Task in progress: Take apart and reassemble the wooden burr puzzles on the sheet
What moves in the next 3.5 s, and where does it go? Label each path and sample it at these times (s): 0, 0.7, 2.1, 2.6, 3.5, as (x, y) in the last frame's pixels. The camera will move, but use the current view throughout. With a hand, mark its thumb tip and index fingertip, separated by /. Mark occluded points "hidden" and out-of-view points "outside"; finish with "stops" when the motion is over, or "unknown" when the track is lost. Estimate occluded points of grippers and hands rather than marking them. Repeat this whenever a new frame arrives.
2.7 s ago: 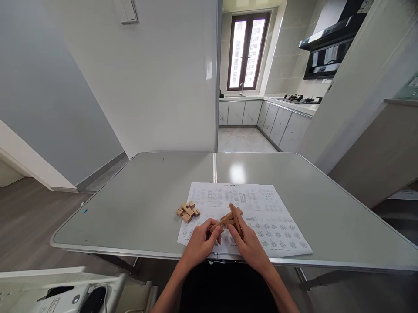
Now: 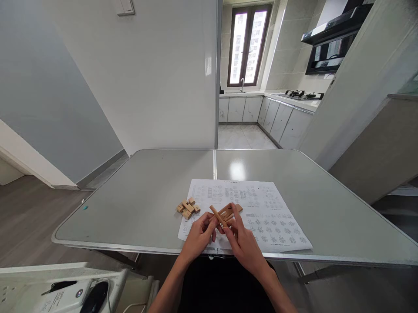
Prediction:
dark brown wooden burr puzzle: (224, 215) (223, 214) (210, 206) (217, 209) (216, 214)
left hand: (218, 218)/(220, 225) (216, 218)/(217, 225) (205, 208)/(209, 217) (214, 212)/(218, 219) (214, 216)/(219, 222)
right hand: (227, 227)/(230, 204) (226, 227)/(235, 202) (230, 216)/(222, 210) (234, 215)/(225, 209) (235, 217)/(228, 216)

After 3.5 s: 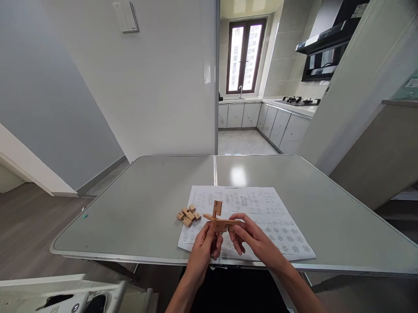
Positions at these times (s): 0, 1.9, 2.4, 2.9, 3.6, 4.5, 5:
dark brown wooden burr puzzle: (217, 222) (271, 195) stops
left hand: (216, 224)/(221, 230) (213, 235)/(212, 243) (212, 235)/(211, 243) (195, 221)/(181, 209) (199, 217)/(192, 207) (197, 220)/(192, 208) (198, 221)/(192, 209)
right hand: (236, 225)/(229, 224) (276, 197)/(276, 198) (257, 231)/(253, 233) stops

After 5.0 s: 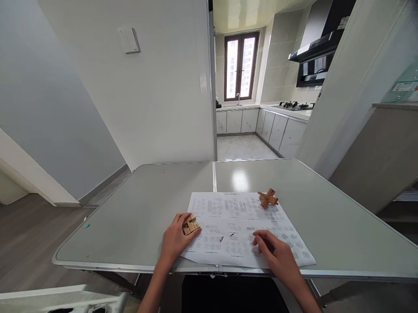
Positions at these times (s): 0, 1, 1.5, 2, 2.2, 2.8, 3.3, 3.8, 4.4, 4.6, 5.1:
light wooden burr puzzle: (191, 226) (222, 240) (219, 238) (220, 237) (219, 237) (213, 234) (210, 240) stops
left hand: (198, 228)/(192, 216) (231, 257)/(222, 227) (217, 248)/(210, 224) (217, 249)/(210, 225) (217, 248)/(211, 223) (217, 247)/(208, 226) (216, 252)/(212, 229) (220, 252)/(212, 229) (217, 251)/(210, 227) stops
right hand: (257, 237)/(253, 239) (254, 239)/(252, 240) (231, 250)/(229, 244) (235, 236)/(234, 236) (232, 234)/(231, 235) (222, 230)/(217, 241) (216, 230)/(214, 250) (217, 231)/(218, 245) (219, 237)/(220, 249) (226, 236)/(227, 237) (221, 247)/(223, 243)

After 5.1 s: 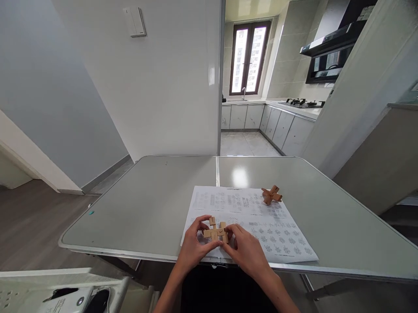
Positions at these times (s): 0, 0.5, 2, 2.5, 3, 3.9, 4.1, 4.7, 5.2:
left hand: (221, 241)/(212, 219) (223, 244)/(215, 220) (216, 243)/(219, 228) (218, 246)/(220, 228) (220, 248)/(220, 228) (227, 252)/(221, 226) (226, 251)/(220, 227) (223, 248)/(220, 230) (226, 251)/(219, 228)
right hand: (224, 239)/(225, 235) (232, 230)/(226, 226) (213, 238)/(219, 236) (218, 240)/(221, 234) (220, 240)/(220, 231) (224, 234)/(220, 228) (224, 235)/(222, 225) (224, 239)/(224, 240) (223, 236)/(224, 239)

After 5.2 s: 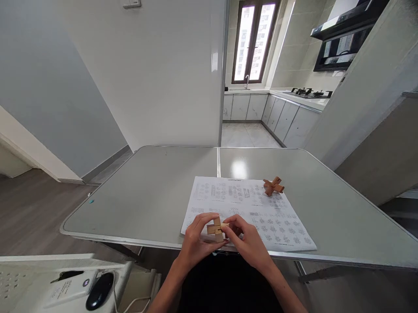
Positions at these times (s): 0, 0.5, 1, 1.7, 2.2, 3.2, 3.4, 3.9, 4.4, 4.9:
light wooden burr puzzle: (216, 229) (209, 221) (210, 222) (213, 222) (212, 222) (280, 198) (283, 201) stops
left hand: (226, 240)/(219, 218) (214, 234)/(208, 207) (215, 236)/(212, 208) (219, 240)/(214, 212) (220, 240)/(214, 212) (217, 221)/(217, 214) (217, 221)/(216, 215) stops
right hand: (223, 225)/(224, 228) (217, 227)/(214, 225) (217, 227)/(216, 236) (218, 229)/(220, 231) (221, 228)/(218, 227) (285, 204)/(286, 205) (286, 205)/(288, 207) (258, 212)/(259, 216) (250, 217)/(251, 222) (250, 217)/(252, 223)

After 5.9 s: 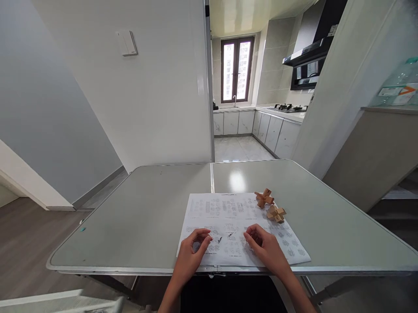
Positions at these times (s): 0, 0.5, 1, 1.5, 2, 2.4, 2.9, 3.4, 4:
dark brown wooden burr puzzle: (265, 198) (265, 198) (265, 198) (265, 198) (265, 198) (263, 198) (223, 230) (216, 240) (216, 241)
left hand: (210, 237)/(211, 235) (210, 237)/(211, 235) (210, 237)/(211, 235) (210, 238)/(211, 234) (209, 238)/(211, 235) (209, 238)/(211, 235) (205, 234)/(209, 232) (216, 253)/(209, 227) (222, 263)/(213, 226)
right hand: (244, 233)/(247, 239) (244, 233)/(248, 239) (244, 233)/(247, 239) (244, 233)/(247, 239) (271, 201)/(272, 203) (264, 196)/(266, 200) (231, 223)/(230, 225) (227, 240)/(225, 241) (226, 241)/(225, 242)

